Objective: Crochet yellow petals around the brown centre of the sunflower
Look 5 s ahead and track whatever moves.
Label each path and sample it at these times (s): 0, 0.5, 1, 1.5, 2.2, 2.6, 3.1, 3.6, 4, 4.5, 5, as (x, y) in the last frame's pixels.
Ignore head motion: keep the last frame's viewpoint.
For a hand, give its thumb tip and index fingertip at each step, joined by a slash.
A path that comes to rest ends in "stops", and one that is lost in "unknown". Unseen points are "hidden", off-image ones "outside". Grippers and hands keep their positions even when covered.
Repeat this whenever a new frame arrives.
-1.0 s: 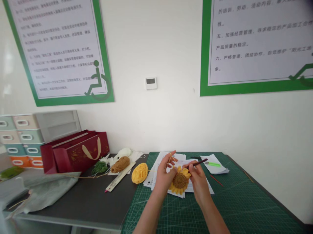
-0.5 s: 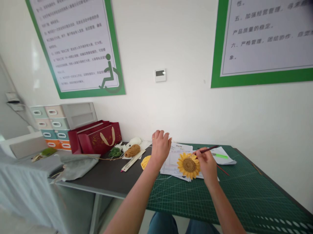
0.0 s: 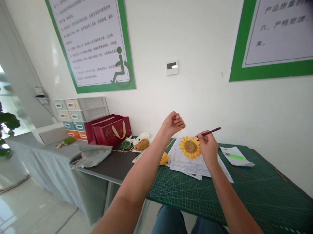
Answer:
crocheted sunflower: (195, 145) (190, 126) (199, 117) (196, 117) (198, 121) stops
dark-handled crochet hook: (217, 132) (213, 114) (223, 109) (214, 107) (217, 109) (218, 110) (217, 108) (226, 106) (219, 107) (221, 108) (215, 107)
left hand: (183, 118)/(179, 113) (187, 107)/(185, 104) (197, 108)/(195, 106) (202, 108)/(191, 97) (204, 108)/(195, 98) (206, 109)/(194, 99) (206, 112)/(197, 98) (212, 119)/(209, 103) (209, 124)/(216, 109) (209, 125)/(214, 113) (209, 120)/(207, 102)

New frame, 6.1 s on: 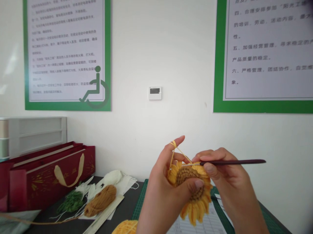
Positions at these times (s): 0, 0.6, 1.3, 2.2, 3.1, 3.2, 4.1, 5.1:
crocheted sunflower: (191, 189) (196, 195) (190, 194) (188, 198) (186, 195) (186, 196) (184, 188) (186, 182)
dark-handled crochet hook: (226, 162) (222, 161) (220, 161) (220, 160) (245, 191) (246, 195) (198, 182) (200, 177)
left hand: (202, 183)/(180, 139) (201, 177)/(188, 147) (198, 173)/(182, 146) (195, 179)/(186, 154) (195, 174)/(185, 154) (194, 173)/(184, 153) (190, 170)/(180, 150) (199, 172)/(182, 146)
right hand: (204, 162)/(203, 162) (209, 162)/(206, 164) (205, 161)/(203, 162) (219, 160)/(211, 164) (216, 186)/(209, 181) (216, 186)/(209, 182) (201, 185)/(193, 182) (199, 177)/(200, 192)

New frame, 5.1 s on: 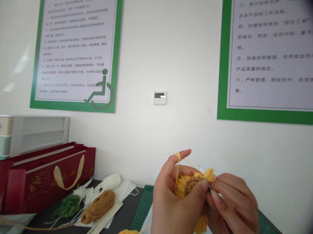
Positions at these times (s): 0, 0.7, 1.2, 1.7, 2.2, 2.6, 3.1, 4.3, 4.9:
crocheted sunflower: (195, 192) (195, 195) (184, 188) (188, 183) (192, 202) (191, 198) (197, 203) (202, 206) (203, 210)
dark-handled crochet hook: (210, 187) (218, 207) (252, 192) (250, 209) (257, 183) (226, 172) (234, 176) (239, 185) (250, 193)
left hand: (209, 181)/(190, 153) (201, 176)/(185, 147) (194, 183)/(194, 168) (194, 178)/(200, 169) (203, 185)/(194, 170) (200, 182)/(195, 170) (206, 185)/(196, 159) (214, 183)/(189, 177) (216, 191)/(190, 177)
right hand: (208, 187)/(209, 203) (209, 189)/(204, 196) (217, 179)/(214, 182) (212, 182)/(208, 188) (225, 172)/(226, 185) (213, 168)/(212, 178) (213, 175)/(210, 176) (216, 182)/(218, 182) (227, 188)/(227, 186)

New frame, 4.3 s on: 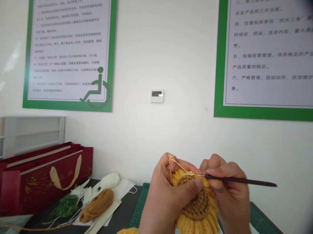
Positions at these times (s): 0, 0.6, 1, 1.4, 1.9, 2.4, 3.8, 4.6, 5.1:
crocheted sunflower: (197, 201) (197, 205) (194, 207) (191, 212) (195, 198) (201, 210) (213, 223) (201, 208) (203, 218)
dark-handled crochet hook: (232, 180) (243, 187) (243, 179) (228, 171) (224, 167) (209, 166) (205, 173) (210, 166) (218, 166)
left hand: (208, 178)/(185, 174) (210, 187)/(186, 174) (208, 190)/(192, 176) (215, 205)/(185, 186) (212, 188)/(182, 170) (183, 166)/(188, 153) (205, 195)/(201, 162) (194, 180)/(185, 144) (195, 191)/(185, 148)
right hand: (211, 178)/(212, 178) (221, 183)/(221, 181) (230, 179)/(226, 179) (226, 165)/(221, 176) (211, 166)/(206, 168) (202, 167)/(199, 174) (204, 176)/(200, 179) (206, 167)/(201, 171) (213, 169)/(208, 173)

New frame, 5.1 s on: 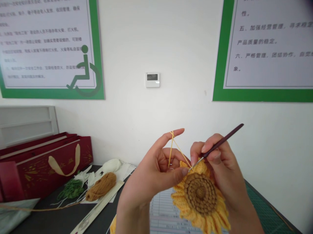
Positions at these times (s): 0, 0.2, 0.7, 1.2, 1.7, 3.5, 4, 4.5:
crocheted sunflower: (201, 194) (200, 196) (196, 195) (193, 189) (191, 179) (200, 156) (201, 155) (203, 155)
dark-handled crochet hook: (217, 146) (216, 148) (221, 145) (249, 156) (230, 197) (216, 143) (224, 151) (235, 162)
left hand: (193, 171)/(182, 131) (195, 171)/(184, 134) (198, 166)/(186, 141) (197, 163)/(185, 142) (191, 158)/(176, 137) (202, 165)/(193, 136) unknown
right hand: (211, 150)/(206, 153) (212, 153)/(205, 155) (219, 152)/(208, 154) (217, 167)/(210, 166) (200, 175)/(199, 180) (216, 145)/(206, 155) unknown

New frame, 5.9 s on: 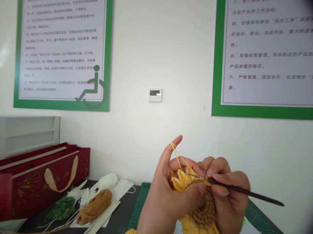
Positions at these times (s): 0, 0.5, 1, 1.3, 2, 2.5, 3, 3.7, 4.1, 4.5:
crocheted sunflower: (198, 201) (197, 204) (196, 204) (194, 208) (197, 210) (200, 214) (186, 179) (208, 206) (210, 205) (211, 208)
dark-handled crochet hook: (236, 189) (223, 173) (225, 173) (231, 180) (214, 170) (220, 171) (224, 170) (204, 167) (215, 162) (227, 168)
left hand: (213, 184)/(181, 138) (211, 187)/(179, 137) (214, 183)/(178, 138) (212, 186)/(177, 140) (228, 211)/(185, 139) (219, 224)/(201, 153) (205, 167)/(172, 137) (191, 184)/(206, 164) (201, 186)/(201, 159) (200, 190)/(193, 151)
right hand: (220, 182)/(220, 185) (223, 177)/(216, 176) (224, 177)/(217, 178) (225, 185)/(219, 184) (217, 163)/(213, 178) (221, 166)/(215, 180) (210, 167)/(204, 168) (197, 177)/(195, 181) (208, 169)/(202, 176) (213, 176)/(206, 177)

